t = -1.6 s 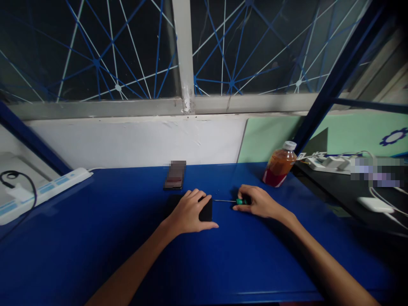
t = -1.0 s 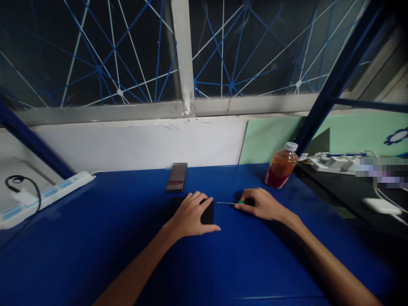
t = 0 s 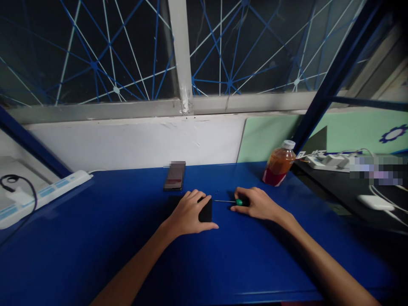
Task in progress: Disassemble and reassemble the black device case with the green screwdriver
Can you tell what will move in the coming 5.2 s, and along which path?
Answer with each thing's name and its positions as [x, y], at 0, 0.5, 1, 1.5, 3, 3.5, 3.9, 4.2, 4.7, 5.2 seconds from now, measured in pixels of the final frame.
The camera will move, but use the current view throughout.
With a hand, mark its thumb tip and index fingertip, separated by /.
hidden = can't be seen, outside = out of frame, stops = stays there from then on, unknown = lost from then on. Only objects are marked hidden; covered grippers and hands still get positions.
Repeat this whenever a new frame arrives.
green-handled screwdriver: [238, 202] [240, 199] [240, 198] [247, 189] [237, 206] stops
black case base with green circuit board: [194, 210] [195, 209] [191, 210] [191, 210] [194, 201] [194, 202] stops
black case cover shell: [194, 212] [195, 210] [191, 212] [191, 212] [194, 203] [194, 204] stops
left hand: [218, 230]/[214, 198] [218, 227]/[216, 197] [216, 198]/[216, 200] [221, 190]/[223, 188] [209, 214]/[209, 190] [210, 213]/[210, 191] [210, 217]/[211, 194] stops
right hand: [234, 207]/[238, 201] [239, 201]/[241, 201] [238, 200]/[242, 202] [245, 190]/[249, 193] [235, 209]/[242, 214] [232, 215]/[240, 211] [233, 207]/[240, 213] [234, 216]/[239, 209] [234, 212]/[238, 210] [233, 211]/[240, 208]

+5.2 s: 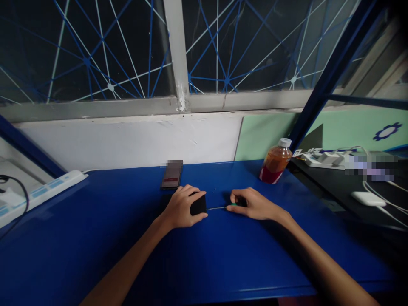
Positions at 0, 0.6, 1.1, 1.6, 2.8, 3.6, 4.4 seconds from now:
left hand: [207, 216]/[208, 194] [206, 216]/[208, 194] [206, 216]/[208, 195] [206, 216]/[208, 194] [207, 216]/[208, 194] [206, 216]/[208, 195] [206, 216]/[211, 205]
right hand: [229, 209]/[236, 207] [232, 217]/[238, 211] [230, 205]/[235, 207] [231, 215]/[236, 207] [233, 219]/[238, 212] [232, 217]/[238, 209] [230, 218]/[235, 208]

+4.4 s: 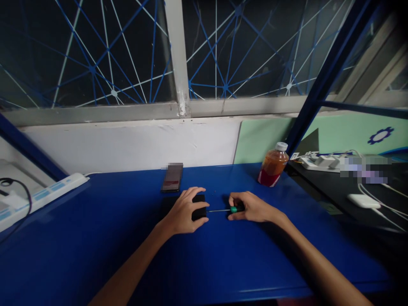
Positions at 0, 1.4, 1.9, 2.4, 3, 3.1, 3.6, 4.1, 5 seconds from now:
green-handled screwdriver: [233, 209] [242, 193] [243, 192] [243, 192] [237, 191] stops
black case base with green circuit board: [189, 208] [184, 209] [184, 209] [184, 209] [187, 207] [187, 207] [193, 202] [201, 196] [200, 201]
black case cover shell: [189, 210] [184, 211] [184, 211] [184, 211] [187, 209] [187, 209] [193, 204] [201, 198] [200, 202]
left hand: [206, 220]/[211, 209] [212, 197]/[216, 197] [212, 196]/[212, 197] [213, 195]/[214, 196] [200, 219]/[198, 200] [201, 221]/[201, 199] [211, 213]/[207, 194] [219, 204]/[215, 186] [203, 215]/[206, 196]
right hand: [230, 221]/[235, 211] [238, 199]/[245, 197] [240, 196]/[245, 194] [240, 197]/[245, 196] [240, 195]/[237, 190] [240, 196]/[236, 190] [239, 196]/[237, 190] [240, 196]/[239, 191] [237, 194]/[239, 188]

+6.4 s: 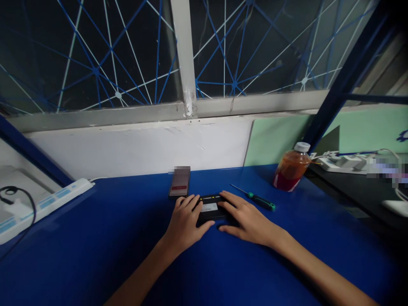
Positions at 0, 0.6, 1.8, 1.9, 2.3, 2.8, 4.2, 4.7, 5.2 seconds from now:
black case base with green circuit board: [208, 209] [208, 209] [209, 211] [209, 212] [209, 211] [209, 213] [210, 217] [210, 219] [211, 225]
left hand: [211, 220]/[206, 206] [211, 220]/[205, 202] [212, 227]/[205, 205] [212, 228]/[205, 204] [211, 226]/[206, 204] [211, 227]/[206, 206] [201, 240]/[199, 211] [203, 239]/[198, 214] [203, 248]/[198, 216]
right hand: [223, 229]/[219, 205] [224, 228]/[218, 200] [225, 225]/[222, 199] [226, 226]/[223, 199] [226, 226]/[222, 200] [226, 229]/[224, 201] [229, 234]/[225, 205] [227, 237]/[225, 207] [230, 249]/[226, 211]

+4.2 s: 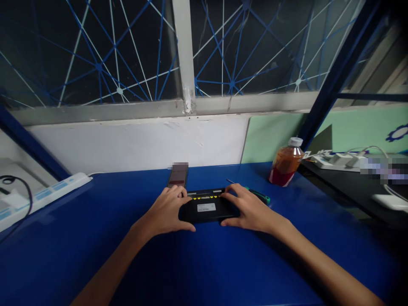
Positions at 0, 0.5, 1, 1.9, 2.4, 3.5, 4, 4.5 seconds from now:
left hand: [196, 230]/[195, 203] [198, 229]/[194, 205] [198, 237]/[195, 207] [196, 239]/[193, 206] [191, 239]/[194, 205] [192, 233]/[197, 210] [192, 230]/[198, 209] [195, 236]/[199, 208]
right hand: [224, 224]/[220, 197] [222, 227]/[221, 199] [225, 238]/[222, 203] [225, 241]/[221, 202] [229, 239]/[223, 201] [226, 230]/[222, 203] [230, 230]/[224, 204] [230, 227]/[225, 207]

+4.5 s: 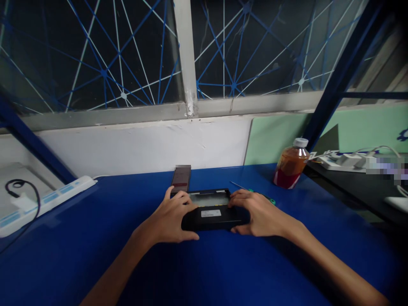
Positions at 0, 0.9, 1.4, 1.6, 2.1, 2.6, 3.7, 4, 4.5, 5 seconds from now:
black case base with green circuit board: [211, 217] [212, 213] [211, 206] [213, 206] [211, 208] [212, 211] [218, 243] [219, 236] [217, 231] [216, 227]
left hand: [199, 241]/[202, 212] [203, 223]/[202, 210] [199, 211]/[197, 203] [200, 209]/[198, 200] [184, 191]/[191, 198] [188, 194]/[190, 204] [203, 225]/[203, 226] [204, 222]/[200, 226] [203, 215]/[201, 218] [202, 213]/[200, 216]
right hand: [235, 231]/[229, 210] [233, 220]/[228, 209] [230, 210]/[227, 197] [230, 210]/[227, 196] [229, 209]/[226, 201] [232, 217]/[224, 207] [235, 231]/[250, 244] [234, 219]/[250, 227] [233, 206]/[238, 212] [247, 188]/[254, 189]

